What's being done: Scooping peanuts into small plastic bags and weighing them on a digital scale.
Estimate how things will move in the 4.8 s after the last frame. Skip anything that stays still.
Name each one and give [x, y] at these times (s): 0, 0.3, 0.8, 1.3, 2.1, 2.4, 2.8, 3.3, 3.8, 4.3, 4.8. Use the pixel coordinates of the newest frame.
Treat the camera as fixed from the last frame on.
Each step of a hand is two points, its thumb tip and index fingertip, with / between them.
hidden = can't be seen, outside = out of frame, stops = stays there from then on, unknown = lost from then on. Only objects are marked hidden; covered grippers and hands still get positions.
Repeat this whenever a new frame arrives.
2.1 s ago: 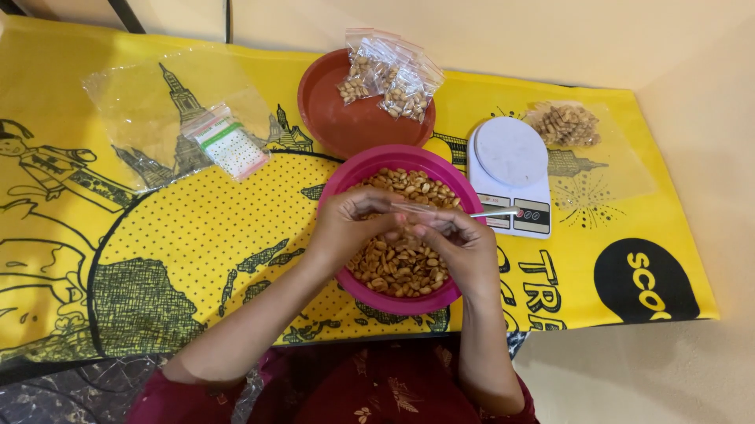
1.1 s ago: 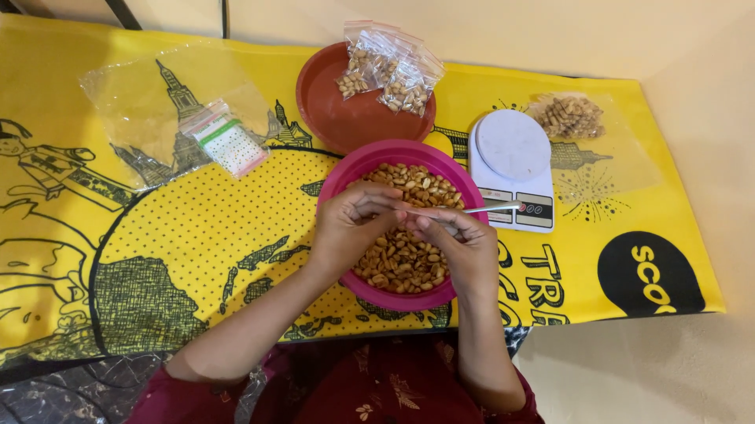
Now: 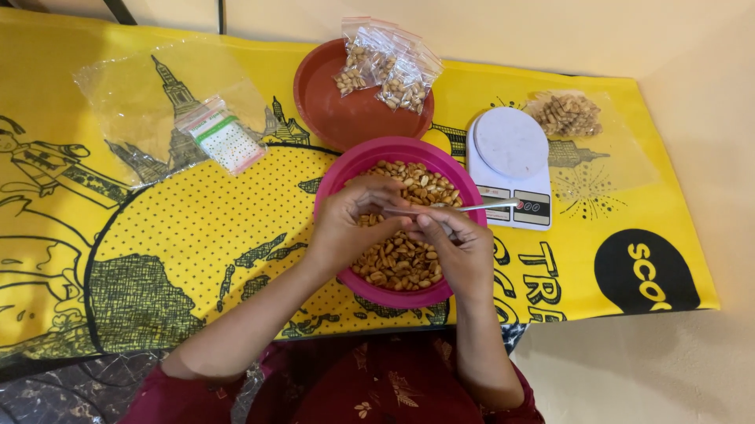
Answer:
small zip bag of peanuts: [405, 217] [399, 222] [409, 228] [416, 229] [418, 206] [423, 206] [438, 213] [541, 148] [514, 153] stops
left hand: [410, 220]/[404, 185] [402, 216]/[401, 183] [402, 220]/[398, 179] [398, 219]/[391, 181] [416, 234]/[410, 194] [414, 241]/[413, 206] [416, 246]/[417, 206] [310, 138]/[314, 133] stops
right hand: [421, 214]/[412, 206] [412, 220]/[409, 210] [423, 220]/[419, 216] [437, 221]/[434, 218] [413, 237]/[432, 192] [413, 237]/[432, 192] [422, 238]/[436, 203] [554, 154]/[563, 140] [572, 159]/[573, 141] [595, 171]/[601, 166] [603, 172]/[603, 168]

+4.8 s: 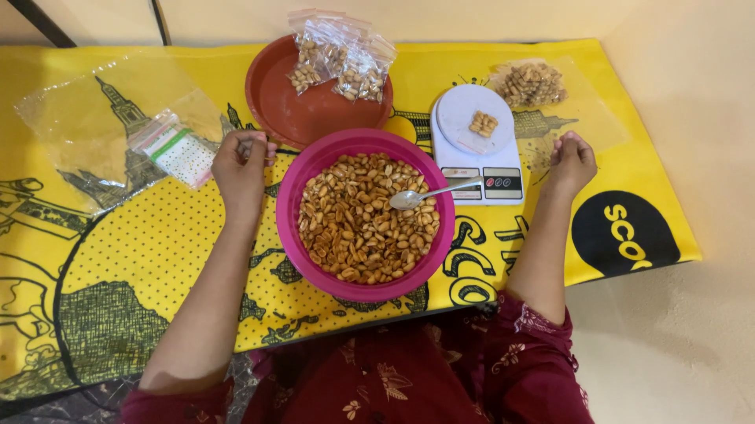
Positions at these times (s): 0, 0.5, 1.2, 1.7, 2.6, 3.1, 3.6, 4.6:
right hand: [570, 137]/[570, 133] [564, 130]/[562, 132] [569, 132]/[570, 131] [574, 134]/[575, 129] [565, 141]/[564, 127] [505, 125]/[490, 111] [507, 129]/[492, 118] [493, 152]/[477, 131]

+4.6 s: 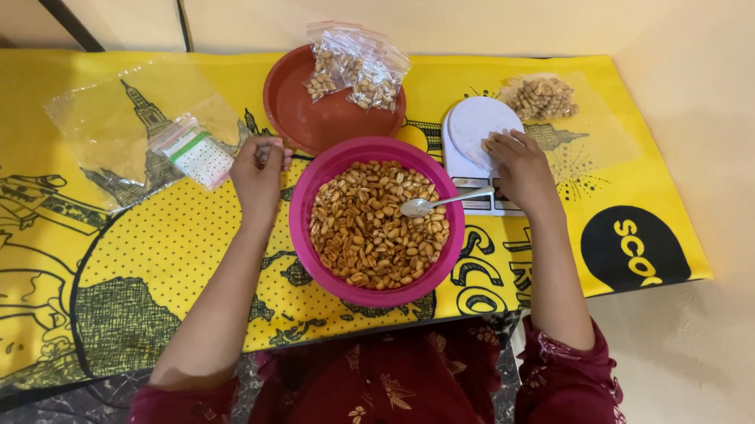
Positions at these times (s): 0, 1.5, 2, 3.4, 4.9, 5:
small zip bag of peanuts: [492, 148] [486, 135] [486, 135] [486, 135] [425, 186] [395, 194]
left hand: [277, 144]/[282, 143] [277, 144]/[281, 144] [278, 145]/[282, 145] [278, 145]/[283, 145] [328, 173]/[332, 162] [357, 197]/[358, 180]
right hand: [502, 165]/[487, 144] [542, 151]/[547, 137] [537, 152]/[546, 137] [536, 138]/[543, 114] [423, 199]/[435, 149] [395, 212]/[410, 168]

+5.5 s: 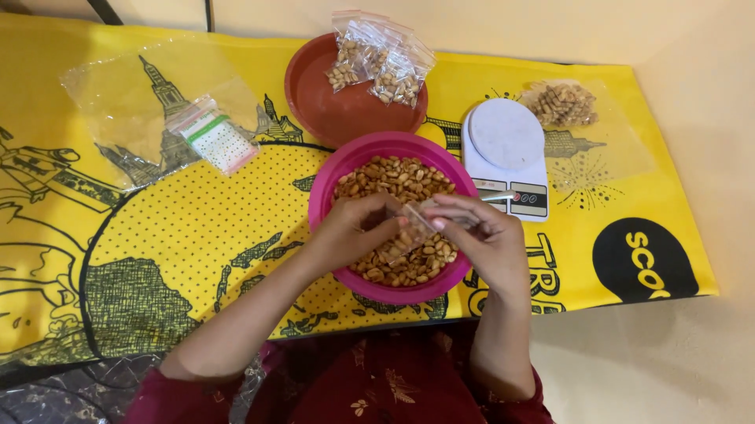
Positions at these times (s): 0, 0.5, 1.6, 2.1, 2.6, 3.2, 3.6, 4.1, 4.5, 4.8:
small zip bag of peanuts: [407, 234] [434, 218] [409, 224] [399, 263] [397, 255] [394, 261] [383, 229] [345, 175] stops
metal spoon: [486, 197] [486, 197] [486, 197] [486, 197] [486, 197] [486, 197] [486, 197] [451, 197] [421, 198] [411, 186]
left hand: [401, 224]/[406, 219] [403, 212]/[397, 200] [409, 226]/[401, 234] [413, 262]/[437, 241] [408, 222]/[424, 259] [409, 215]/[421, 277] [382, 185]/[407, 225] [322, 143]/[367, 154] stops
right hand: [430, 224]/[431, 194] [425, 233]/[435, 209] [422, 210]/[420, 206] [417, 253]/[417, 245] [420, 258]/[418, 244] [423, 264]/[424, 260] [448, 225]/[451, 197] [484, 188]/[485, 171] [466, 190]/[448, 192] [445, 183]/[431, 184]

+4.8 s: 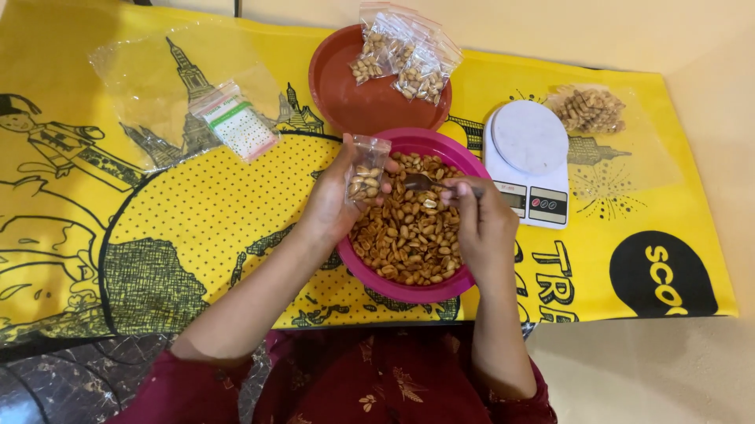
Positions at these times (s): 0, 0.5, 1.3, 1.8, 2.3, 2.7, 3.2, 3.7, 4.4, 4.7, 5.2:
small zip bag of peanuts: [367, 172] [366, 171] [368, 171] [370, 173] [371, 176] [373, 176] [373, 175] [375, 177] [374, 181] [377, 179] [383, 191]
metal spoon: [446, 186] [450, 178] [473, 185] [474, 187] [466, 186] [452, 176] [459, 169] [449, 179] [449, 183] [471, 168] [455, 133]
left hand: [343, 133]/[387, 155] [344, 134]/[387, 154] [345, 135]/[389, 155] [348, 136]/[391, 158] [350, 135]/[391, 159] [353, 136]/[391, 163] [355, 136]/[392, 163] [356, 137]/[391, 164] [361, 137]/[398, 168] [363, 137]/[402, 169] [374, 144]/[412, 178]
right hand: [467, 184]/[453, 184] [483, 170]/[468, 167] [516, 172]/[498, 170] [518, 178]/[500, 176] [505, 171]/[490, 170] [482, 161]/[468, 162] [495, 150]/[480, 151] [482, 161]/[468, 164] [481, 158]/[466, 162] [516, 142]/[498, 143] [503, 101]/[484, 102]

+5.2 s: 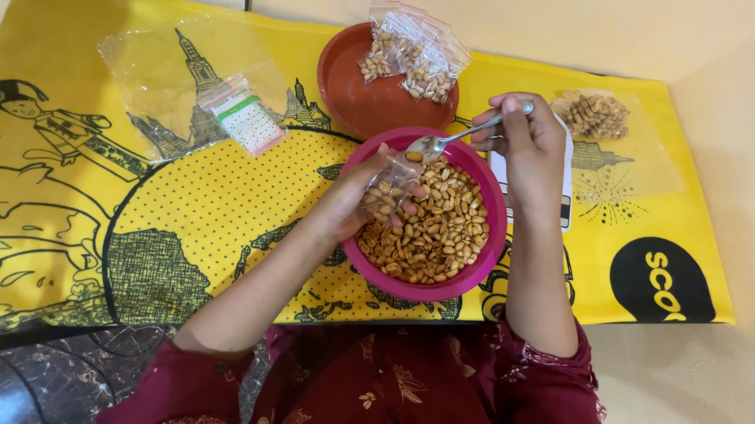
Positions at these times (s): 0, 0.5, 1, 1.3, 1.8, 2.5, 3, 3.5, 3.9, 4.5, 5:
small zip bag of peanuts: [390, 188] [392, 189] [395, 198] [402, 198] [403, 199] [404, 202] [401, 189] [404, 180] [428, 194] stops
metal spoon: [467, 132] [460, 140] [455, 145] [463, 152] [463, 151] [460, 158] [492, 182] [468, 193] [515, 196] stops
left hand: [384, 141]/[420, 176] [388, 146]/[419, 180] [408, 172]/[428, 182] [406, 206]/[433, 172] [409, 197]/[436, 184] [409, 201]/[436, 186] [410, 169]/[430, 165] [403, 161]/[427, 160] [429, 186]/[444, 189] [422, 191]/[422, 186] [418, 192]/[422, 185]
right hand: [514, 102]/[495, 103] [496, 112]/[476, 113] [487, 117]/[468, 118] [495, 117]/[475, 119] [500, 117]/[478, 118] [488, 119]/[468, 124] [531, 165]/[528, 153] [470, 186]/[479, 172] [419, 196]/[423, 186] [432, 191]/[437, 181] [427, 197]/[432, 183]

